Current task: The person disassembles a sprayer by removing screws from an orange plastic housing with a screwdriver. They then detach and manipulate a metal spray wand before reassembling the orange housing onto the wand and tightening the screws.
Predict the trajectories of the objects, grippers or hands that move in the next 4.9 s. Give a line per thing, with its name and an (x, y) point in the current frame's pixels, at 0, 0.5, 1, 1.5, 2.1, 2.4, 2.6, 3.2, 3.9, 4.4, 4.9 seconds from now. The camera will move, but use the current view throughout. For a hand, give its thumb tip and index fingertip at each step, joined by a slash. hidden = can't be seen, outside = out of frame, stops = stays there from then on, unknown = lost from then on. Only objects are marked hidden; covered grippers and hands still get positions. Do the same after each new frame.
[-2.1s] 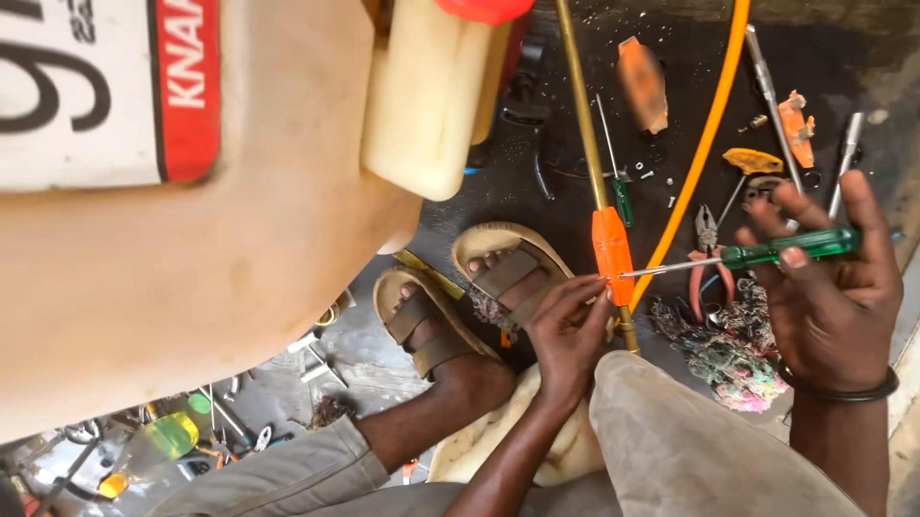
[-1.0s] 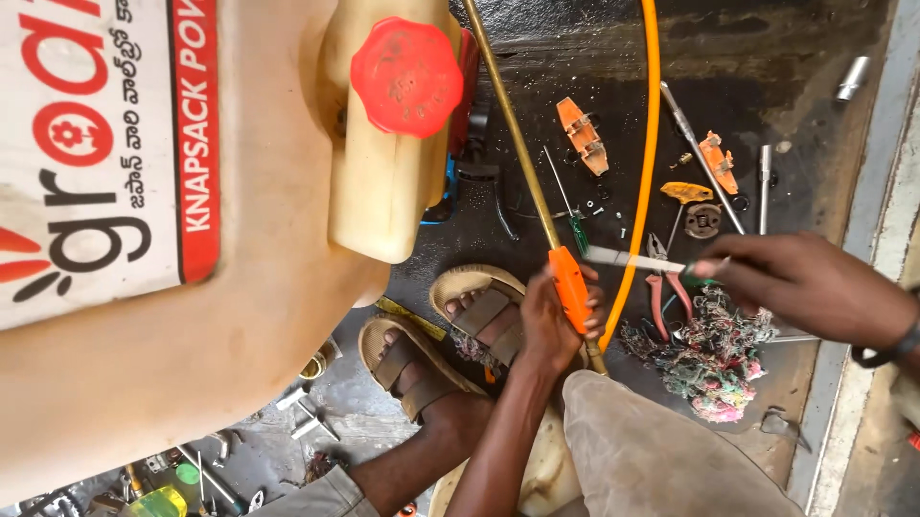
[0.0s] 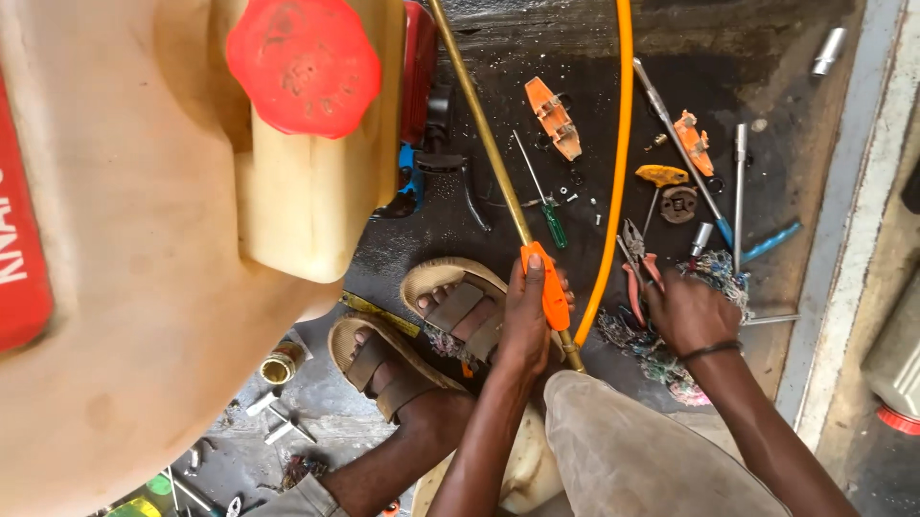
brass spray wand with orange housing: (548, 287) (560, 292) (557, 272) (577, 283) (593, 270) (593, 264) (568, 268) (562, 276) (595, 257) (605, 253) (606, 255)
green-handled screwdriver: (643, 283) (633, 300) stops
small silver screw: (598, 218) (598, 218) (598, 218) (598, 218) (598, 218) (598, 218) (598, 218) (585, 231) (568, 248) (585, 248) (588, 251)
left hand: (533, 259)/(551, 263) (544, 263)/(564, 265) (514, 222)/(564, 274) (536, 225)/(572, 292) (532, 215)/(601, 239) (543, 214)/(595, 235) (521, 222)/(573, 242) (573, 298)/(566, 236) (612, 288)/(587, 226) stops
right hand: (642, 284)/(661, 283) (590, 244)/(593, 233) (590, 341)/(587, 354) (607, 340)/(599, 362) (620, 340)/(607, 350) (608, 341)/(598, 342) (641, 279)/(620, 278) (583, 199)/(586, 192) (578, 257)/(576, 237) (586, 251)/(594, 241) (590, 259)/(593, 243)

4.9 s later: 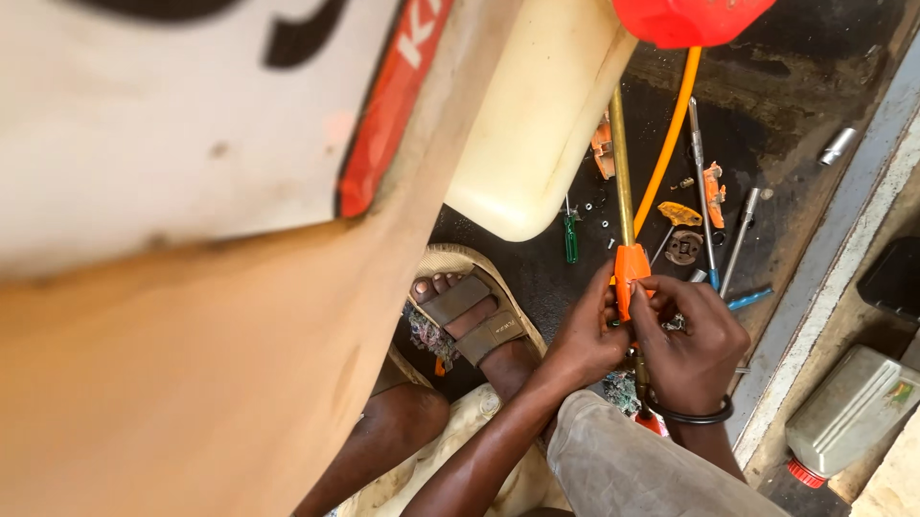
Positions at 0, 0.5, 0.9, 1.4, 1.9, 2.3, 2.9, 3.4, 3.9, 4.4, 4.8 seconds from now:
brass spray wand with orange housing: (632, 287) (629, 288) (603, 300) (598, 292) (602, 294) (603, 290) (604, 291) (600, 291) (611, 291) (629, 288) (631, 288)
small silver screw: hidden hidden hidden hidden hidden (621, 237) hidden hidden (632, 315) stops
left hand: (633, 323)/(623, 255) (628, 322)/(622, 255) (621, 329)/(602, 265) (609, 321)/(594, 267) (593, 286)/(604, 260) (593, 284)/(601, 256) (594, 284)/(606, 261) (589, 281)/(603, 258) (600, 286)/(608, 261) (620, 285)/(621, 255) (622, 286)/(622, 258)
right hand: (637, 292)/(645, 278) (629, 293)/(637, 280) (644, 234)/(647, 222) (603, 208)/(608, 195) (622, 240)/(626, 229) (622, 240)/(626, 231) (632, 249)/(626, 233) (637, 251)/(639, 240) (640, 324)/(652, 311) stops

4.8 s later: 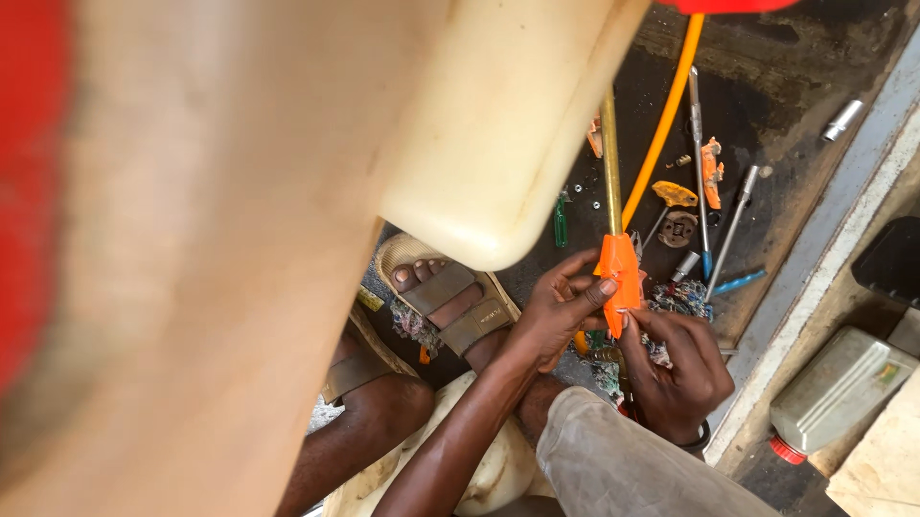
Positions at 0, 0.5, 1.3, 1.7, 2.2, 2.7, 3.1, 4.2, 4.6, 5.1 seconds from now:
brass spray wand with orange housing: (620, 284) (617, 281) (589, 288) (593, 289) (584, 273) (587, 271) stops
left hand: (611, 283)/(611, 251) (609, 283)/(606, 250) (603, 318)/(572, 286) (605, 317)/(576, 286) (591, 295)/(553, 249) (590, 300)/(559, 246) (589, 292)/(565, 250) (549, 253)/(555, 250) (551, 247)/(560, 247) (557, 253)/(565, 245)
right hand: (628, 321)/(644, 311) (612, 327)/(624, 315) (609, 214)/(612, 204) (586, 271)/(566, 263) (548, 258)/(537, 256) (570, 245)/(540, 253) (540, 250)/(535, 247) (597, 249)/(594, 226) (593, 249)/(592, 227) (605, 245)/(602, 225)

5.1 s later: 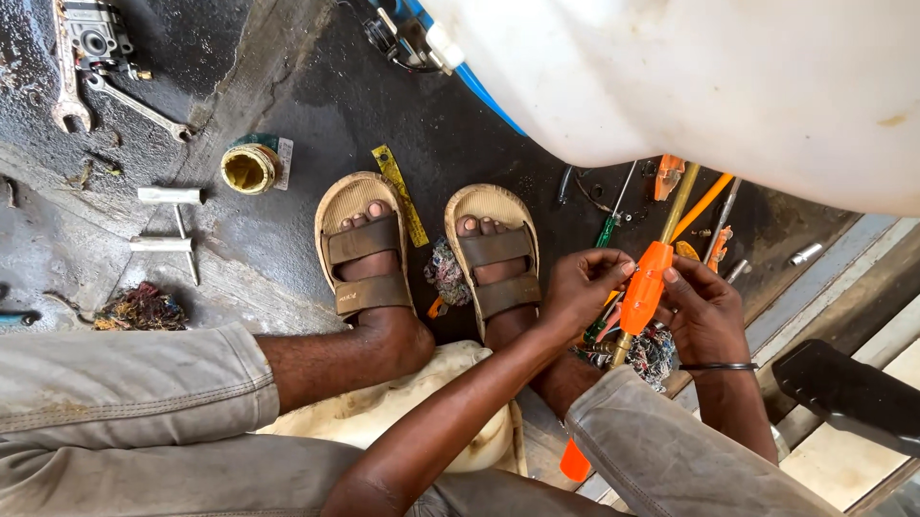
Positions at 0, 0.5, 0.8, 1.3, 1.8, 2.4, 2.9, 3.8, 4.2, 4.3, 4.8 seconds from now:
brass spray wand with orange housing: (645, 289) (648, 290) (647, 289) (645, 290) (702, 307) (719, 322) (726, 322) (717, 321) stops
small silver screw: hidden hidden hidden hidden hidden hidden (675, 230) (685, 272) (680, 270) (669, 275) (695, 288)
small silver nut: hidden hidden hidden hidden hidden (720, 244) (720, 244) hidden hidden hidden (750, 292)
left hand: (630, 268)/(633, 265) (635, 266)/(635, 263) (633, 264)/(633, 269) (617, 262)/(615, 262) (660, 248)/(663, 267) (694, 272)/(687, 271) (654, 242)/(658, 262) (626, 228)/(631, 225) (612, 215)/(608, 215) (581, 207)/(575, 218) (706, 269)/(690, 274)
right hand: (672, 273)/(666, 259) (675, 274)/(667, 265) (675, 274)/(666, 265) (669, 275)/(653, 254) (691, 293)/(669, 259) (662, 274)/(645, 258) (666, 244)/(677, 237) (710, 274)/(692, 263) (704, 272)/(682, 255) (695, 277)/(675, 261) (721, 296)/(707, 277)

